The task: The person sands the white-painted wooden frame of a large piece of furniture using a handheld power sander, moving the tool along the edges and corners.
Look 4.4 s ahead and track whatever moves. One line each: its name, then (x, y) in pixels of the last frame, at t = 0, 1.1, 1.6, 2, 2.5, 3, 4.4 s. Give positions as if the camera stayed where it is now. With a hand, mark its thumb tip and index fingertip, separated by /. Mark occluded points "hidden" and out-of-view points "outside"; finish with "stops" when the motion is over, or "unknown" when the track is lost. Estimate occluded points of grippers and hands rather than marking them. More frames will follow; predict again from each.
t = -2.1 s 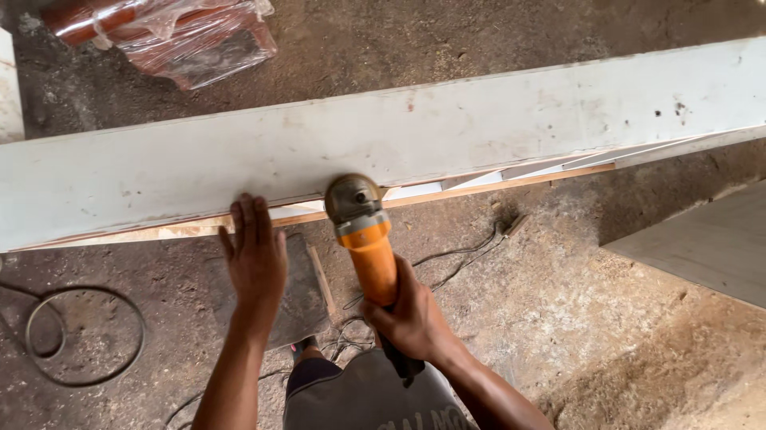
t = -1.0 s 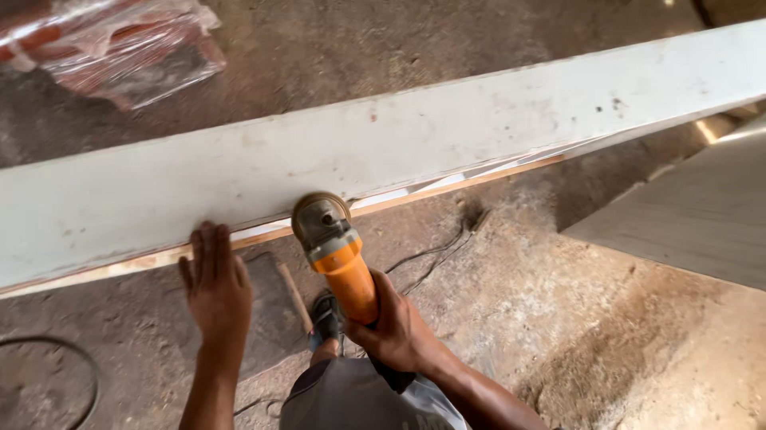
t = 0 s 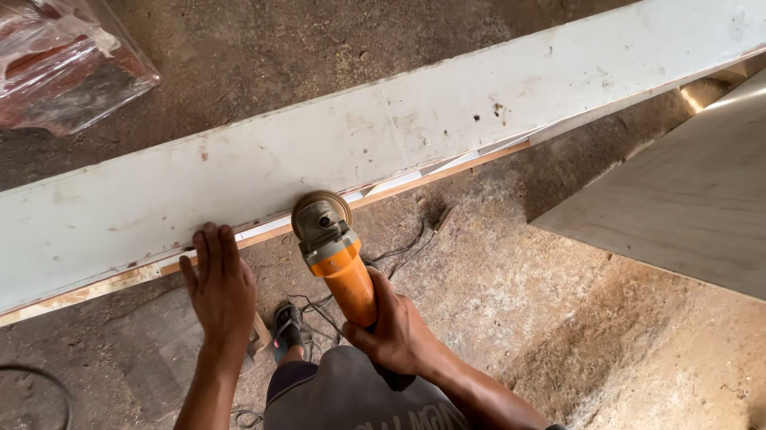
orange angle grinder sander: (341, 271) (471, 205) (448, 221) (480, 223) (296, 277) (494, 214) (530, 200)
left hand: (237, 257)/(225, 229) (235, 259)/(219, 232) (238, 258)/(219, 232) (243, 256)/(224, 231) (200, 271)/(180, 248) (186, 276)/(165, 252) (336, 221)/(332, 185)
right hand: (349, 327)/(361, 270) (459, 247)/(468, 222) (443, 269)/(456, 231) (460, 267)/(473, 237) (313, 334)/(323, 273) (478, 255)/(493, 221) (533, 246)/(538, 208)

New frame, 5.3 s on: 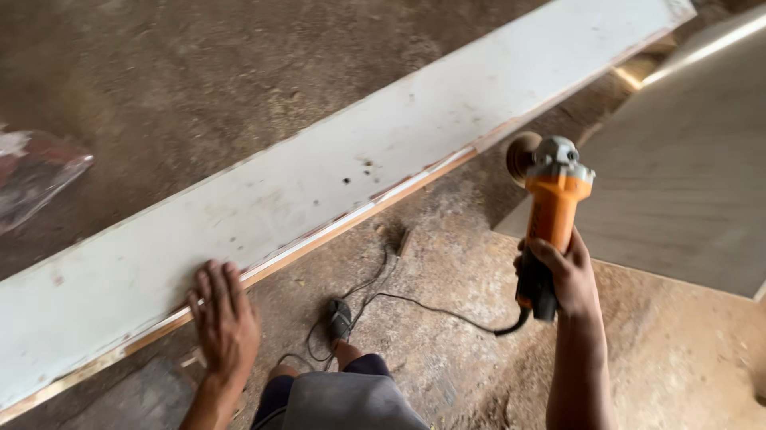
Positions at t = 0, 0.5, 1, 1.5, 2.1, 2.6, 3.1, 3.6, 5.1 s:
orange angle grinder sander: (553, 210) (484, 261) (492, 234) (503, 190) (609, 136) (635, 121) (645, 147) (590, 219) outside
left hand: (250, 297)/(222, 267) (258, 294)/(247, 258) (305, 269)/(282, 242) (351, 232)/(337, 212) (406, 209)/(393, 186) (444, 185)/(434, 153) (635, 240)/(659, 203) (594, 310)/(609, 287) outside
right hand: (531, 244)/(536, 221) (471, 298)/(477, 264) (484, 279)/(489, 243) (519, 236)/(511, 191) (606, 175)/(605, 140) (633, 154)/(633, 131) (637, 177)/(620, 177) (570, 232)/(554, 230) outside

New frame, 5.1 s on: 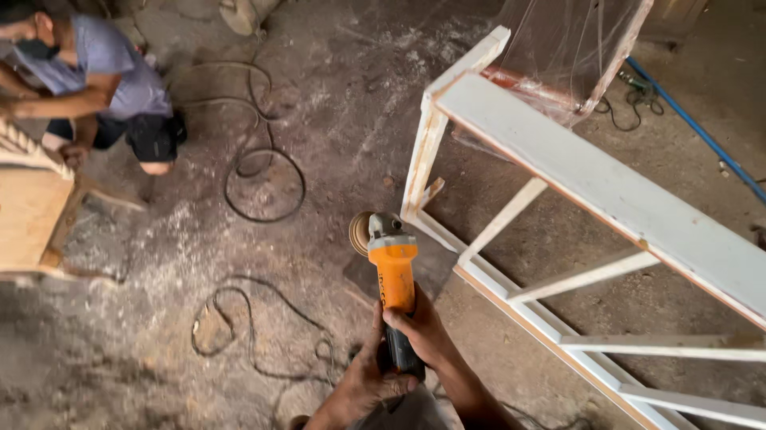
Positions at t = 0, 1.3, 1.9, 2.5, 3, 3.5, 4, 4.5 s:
orange angle grinder sander: (394, 272) (324, 87) (355, 67) (437, 59) (437, 100) (384, 61) (340, 42) (311, 123)
black power cord: hidden hidden hidden (370, 387) outside (53, 255) (14, 219) (185, 234)
beige power strip: outside outside outside outside (493, 276) (320, 208) (239, 124) (247, 320)
left hand: (413, 381)/(378, 306) (274, 110)/(319, 105) (297, 76)/(338, 81) (355, 91)/(397, 106) (348, 108)/(387, 136) (295, 42)/(318, 92) (269, 22)/(289, 61) (265, 102)/(286, 123)
right hand: (387, 312)/(392, 283) (289, 71)/(321, 89) (309, 158)/(327, 162) (370, 389)/(377, 383) outside (22, 218)/(26, 219) (34, 89)/(37, 93) (137, 182)/(146, 193)

